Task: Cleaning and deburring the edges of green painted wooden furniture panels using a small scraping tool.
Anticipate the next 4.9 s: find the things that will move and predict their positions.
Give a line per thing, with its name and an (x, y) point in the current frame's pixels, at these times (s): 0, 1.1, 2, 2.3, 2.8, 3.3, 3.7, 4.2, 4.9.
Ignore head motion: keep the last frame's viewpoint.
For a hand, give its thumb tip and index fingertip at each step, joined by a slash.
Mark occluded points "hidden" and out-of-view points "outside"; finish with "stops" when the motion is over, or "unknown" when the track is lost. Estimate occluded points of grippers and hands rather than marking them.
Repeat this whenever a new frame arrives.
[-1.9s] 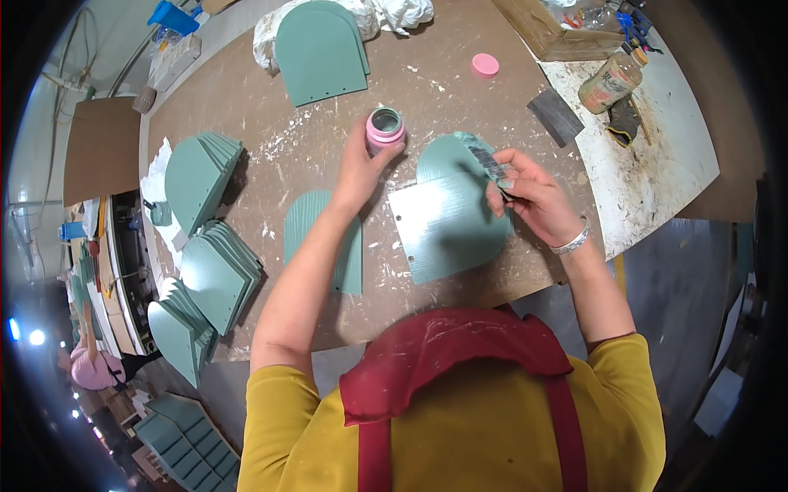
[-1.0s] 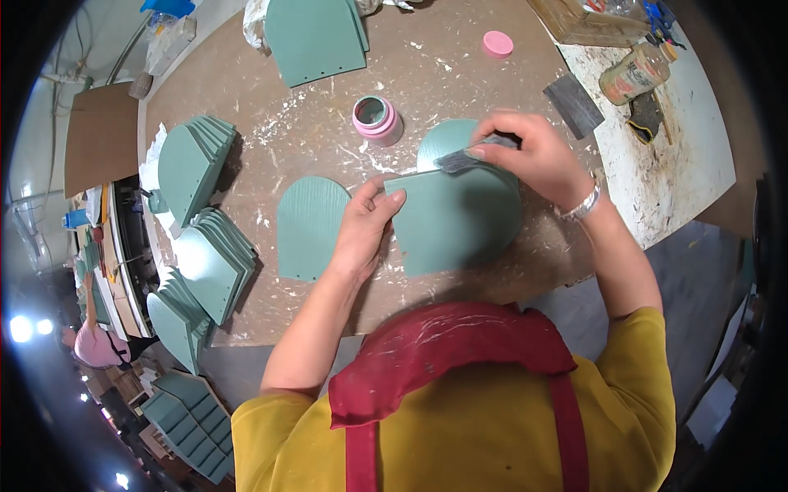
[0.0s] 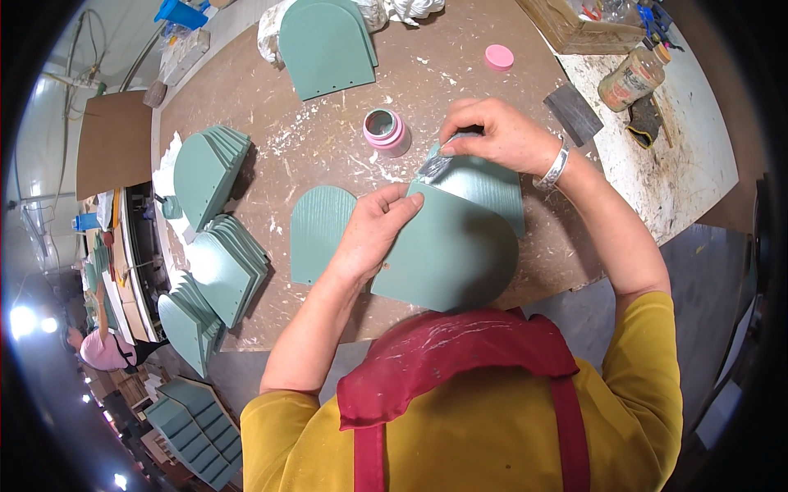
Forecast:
green arched wooden panel: (448, 248) (441, 247) (435, 245) (433, 245) (431, 245) (432, 245) (426, 242) (419, 242) (414, 243)
small dark scraping tool: (440, 164) (442, 170) (417, 167) (450, 156) (457, 168) (454, 175) (464, 176) (470, 170) (458, 181)
left hand: (420, 196)/(428, 196) (403, 192)/(413, 192) unknown
right hand: (449, 155)/(448, 148) (453, 160)/(453, 155) (426, 155)/(429, 144) (464, 145)/(464, 139) (471, 161)/(471, 156) (468, 165)/(467, 159) (478, 167)/(478, 162) (480, 165)/(480, 161) (472, 165)/(473, 159)

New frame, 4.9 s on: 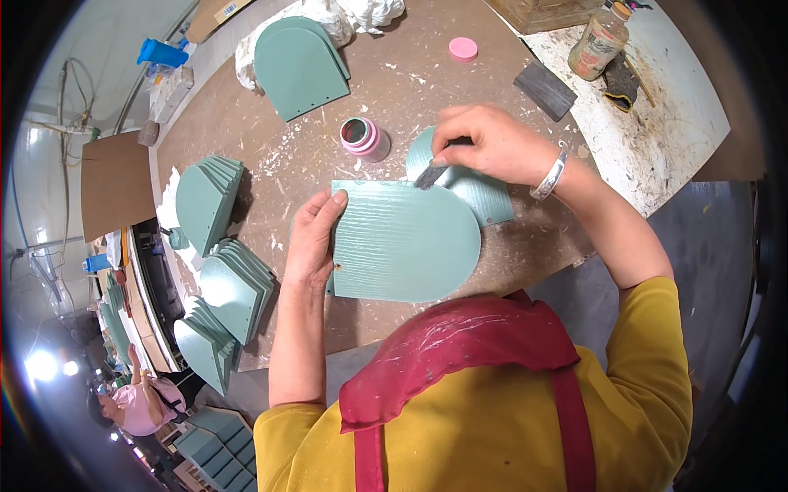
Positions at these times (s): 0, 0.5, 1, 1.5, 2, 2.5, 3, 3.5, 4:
green arched wooden panel: (404, 240) (386, 242) (387, 243) (385, 246) (384, 243) (382, 236) (383, 238) (360, 222) (349, 202)
small dark scraping tool: (433, 173) (459, 157) (455, 175) (462, 173) (474, 195) (482, 207) (480, 206) (489, 195) (471, 194)
left hand: (339, 194)/(352, 192) (317, 199)/(331, 198) (315, 206)/(327, 201) (309, 214)/(322, 208) (305, 214)/(319, 207) (299, 211)/(316, 207) (299, 213)/(316, 208) (277, 214)/(291, 204) (265, 229)/(278, 208)
right hand: (444, 156)/(445, 151) (468, 144)/(472, 145) (467, 163)/(469, 159) (475, 169)/(476, 163) (490, 188)/(492, 185) (497, 201)/(498, 200) (498, 197)/(498, 194) (506, 192)/(506, 192) (487, 194)/(485, 195)

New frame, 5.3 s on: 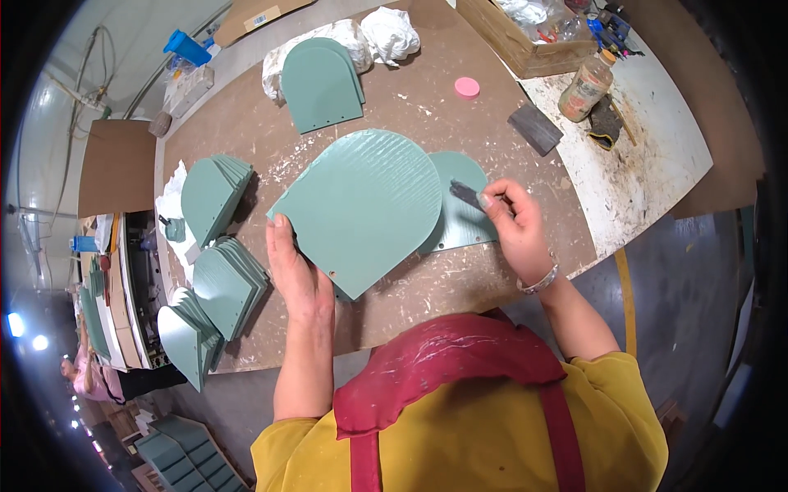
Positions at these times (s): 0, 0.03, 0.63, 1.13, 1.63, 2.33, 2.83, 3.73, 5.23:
green arched wooden panel: (359, 209) (359, 208) (351, 197) (348, 196) (350, 200) (318, 124) (333, 110) (327, 110) (323, 108)
small dark scraping tool: (468, 194) (469, 193) (435, 226) (439, 222) (449, 204) (481, 189) (480, 182) (475, 191) (359, 73)
left hand: (276, 217)/(289, 202) (276, 217)/(289, 203) (270, 213)/(279, 197) (269, 214)/(279, 198) (269, 215)/(280, 200) (283, 162)/(293, 146) (305, 143)/(308, 136) (304, 146)/(312, 152) (355, 144)/(333, 115)
right hand: (479, 207)/(479, 207) (482, 204)/(482, 204) (451, 232)/(453, 232) (457, 229)/(458, 231) (463, 211)/(462, 214) (491, 194)/(492, 196) (486, 185)/(487, 187) (485, 195)/(486, 198) (366, 62)/(374, 62)

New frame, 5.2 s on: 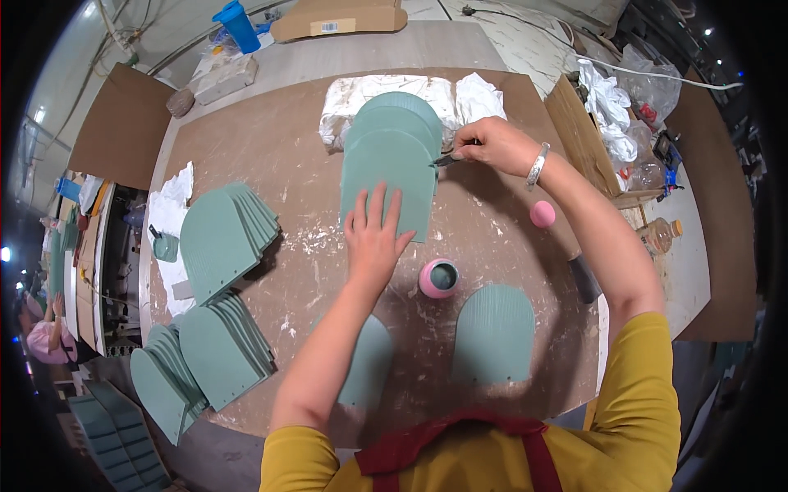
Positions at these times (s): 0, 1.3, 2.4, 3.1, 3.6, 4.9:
small dark scraping tool: (446, 160) (421, 116) (415, 134) (417, 133) (427, 135) (451, 168)
right hand: (460, 152)/(466, 154) (427, 112)/(434, 112) (428, 127)/(439, 129) (431, 131)/(441, 133) (438, 132)/(447, 136) (463, 166)/(468, 172)

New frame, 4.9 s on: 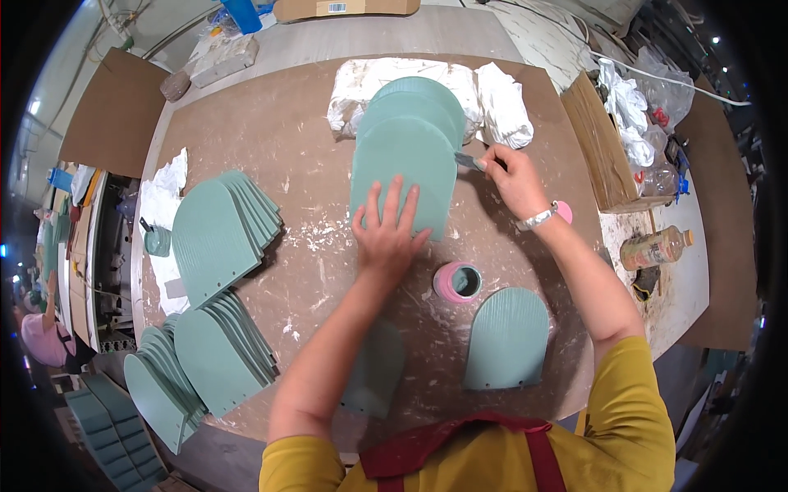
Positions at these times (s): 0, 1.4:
small dark scraping tool: (469, 161) (463, 187)
right hand: (483, 160)/(487, 166) (477, 189)/(478, 198)

